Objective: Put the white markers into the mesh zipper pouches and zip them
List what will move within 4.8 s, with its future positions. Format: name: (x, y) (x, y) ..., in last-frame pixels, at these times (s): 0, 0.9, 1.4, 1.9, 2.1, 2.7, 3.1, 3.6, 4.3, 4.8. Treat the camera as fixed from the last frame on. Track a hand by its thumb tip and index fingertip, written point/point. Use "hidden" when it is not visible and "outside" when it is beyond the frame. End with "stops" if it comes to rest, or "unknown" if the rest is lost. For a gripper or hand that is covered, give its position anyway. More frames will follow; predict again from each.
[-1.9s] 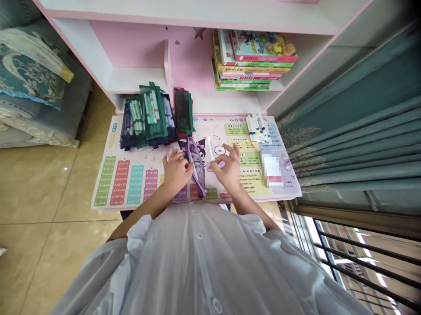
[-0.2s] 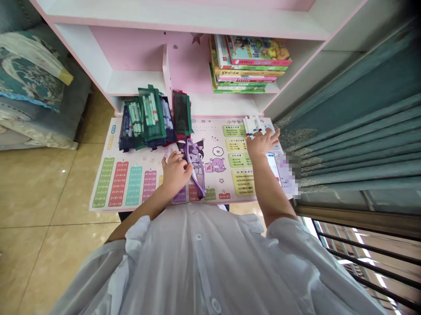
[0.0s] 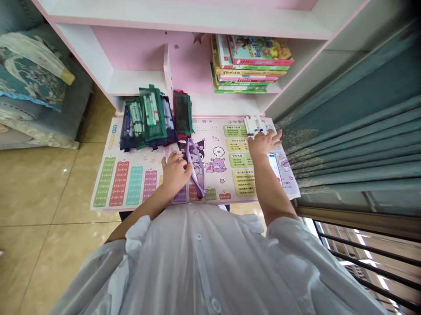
white marker: hidden (246, 127) (246, 128) (205, 150) (195, 159) (193, 164) hidden hidden hidden hidden
white marker: hidden hidden hidden (246, 128) (246, 128) (246, 128) (246, 128) (246, 128) (243, 131) (205, 153)
right hand: (251, 138)/(254, 138) (244, 138)/(246, 139) (242, 138)/(242, 140) (210, 164)/(212, 170) (201, 171)/(202, 176) (194, 172)/(196, 174) (198, 165)/(199, 166) (246, 138)/(248, 135) (244, 139)/(244, 138) (209, 164)/(211, 168)

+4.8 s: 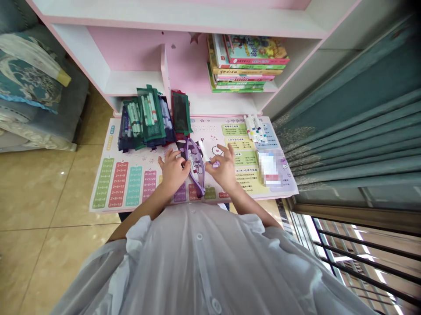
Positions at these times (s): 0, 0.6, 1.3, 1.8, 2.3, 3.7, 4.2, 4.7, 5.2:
purple mesh zipper pouch: (196, 166) (195, 167) (194, 170) (191, 170) (190, 168) (190, 172) (189, 172) (190, 172) (192, 174)
white marker: (204, 151) (191, 161) (190, 164) hidden hidden hidden hidden hidden hidden
left hand: (187, 161)/(186, 167) (187, 162)/(185, 170) (185, 164)/(184, 172) (181, 169)/(179, 174) (212, 181)/(210, 183) (206, 173)/(204, 179) (202, 172)/(200, 178) (198, 171)/(196, 177) (192, 169)/(192, 175)
right hand: (208, 163)/(211, 167) (193, 171)/(196, 173) (197, 198)/(205, 194) (204, 188)/(210, 190) (208, 183)/(208, 182) (212, 180)/(212, 180) (212, 180)/(213, 180) (213, 180)/(214, 180) (215, 180)/(216, 179)

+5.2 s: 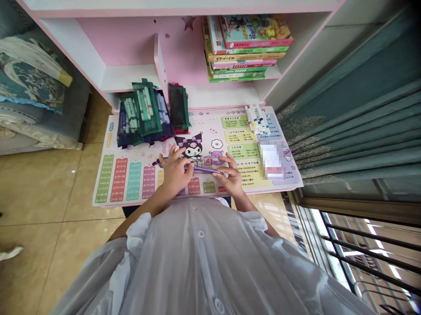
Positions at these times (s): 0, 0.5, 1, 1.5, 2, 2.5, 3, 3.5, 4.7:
purple mesh zipper pouch: (190, 168) (190, 168) (190, 167) (190, 167) (190, 167) (191, 166) (192, 165) (193, 165) (200, 150)
left hand: (190, 164)/(189, 170) (186, 163)/(185, 169) (181, 161)/(180, 167) (178, 161)/(177, 166) (177, 161)/(177, 166) (173, 160)/(172, 165) (168, 159)/(168, 164) (163, 158)/(162, 162) (177, 153)/(175, 150)
right hand: (213, 173)/(214, 173) (214, 173)/(215, 173) (215, 171)/(217, 171) (215, 171)/(216, 170) (213, 171)/(215, 170) (216, 169)/(218, 169) (220, 168)/(222, 168) (221, 168)/(223, 167) (207, 153)/(209, 156)

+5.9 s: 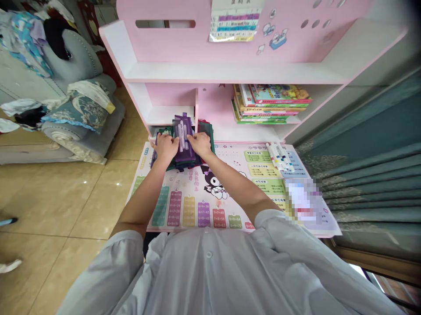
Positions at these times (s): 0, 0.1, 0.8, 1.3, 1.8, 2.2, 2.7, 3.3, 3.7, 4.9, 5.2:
green mesh zipper pouch: (207, 131) (207, 131) (207, 131) (206, 140) (218, 136) (236, 160) (221, 177) (221, 195) (225, 195) stops
left hand: (178, 138)/(177, 144) (177, 138)/(176, 146) (175, 139)/(174, 145) (179, 164)/(175, 162) (195, 176)/(191, 173) (213, 187)/(210, 185) (229, 205)/(229, 201) (211, 203)/(212, 199) (204, 198)/(202, 196) (198, 197)/(198, 200) (198, 198)/(198, 200)
right hand: (187, 135)/(190, 142) (187, 136)/(191, 142) (196, 134)/(199, 141) (208, 148)/(216, 149) (227, 147)/(226, 150) (253, 175)/(256, 180) (232, 191)/(233, 198) (217, 207)/(221, 197) (214, 196)/(213, 197) (203, 196)/(203, 200) (205, 196)/(206, 201)

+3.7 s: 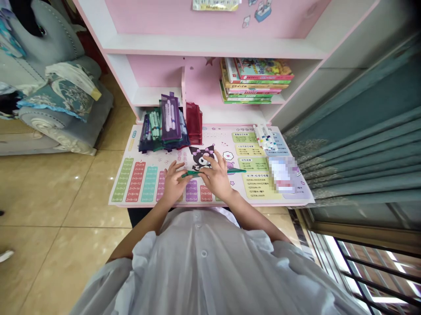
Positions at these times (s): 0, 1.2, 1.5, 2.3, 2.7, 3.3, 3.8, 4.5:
green mesh zipper pouch: (212, 172) (211, 168) (212, 171) (211, 171) (211, 171) (208, 170) (206, 170) (204, 169)
left hand: (191, 175)/(189, 173) (185, 175)/(185, 177) (185, 175)/(185, 177) (186, 177)/(184, 178) (185, 177)/(183, 178) (185, 177)/(182, 178) (183, 177)/(181, 178) (181, 176)/(178, 177)
right hand: (200, 172)/(199, 174) (190, 172)/(189, 176) (192, 172)/(192, 177) (195, 173)/(196, 177) (198, 171)/(199, 176) (203, 169)/(203, 174) (205, 168)/(206, 173) (212, 166)/(212, 170)

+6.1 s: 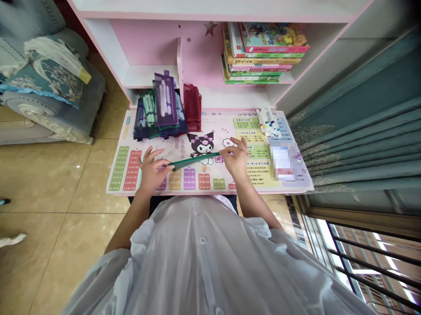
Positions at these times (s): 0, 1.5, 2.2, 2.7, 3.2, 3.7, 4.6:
left hand: (173, 164)/(169, 167) (170, 166)/(167, 167) (196, 171)/(189, 171) (195, 156)/(191, 164) stops
right hand: (222, 151)/(221, 156) (231, 150)/(230, 154) (224, 145)/(223, 149) (207, 152)/(213, 158) (205, 159)/(208, 162) (260, 127)/(264, 127) (257, 130)/(258, 131)

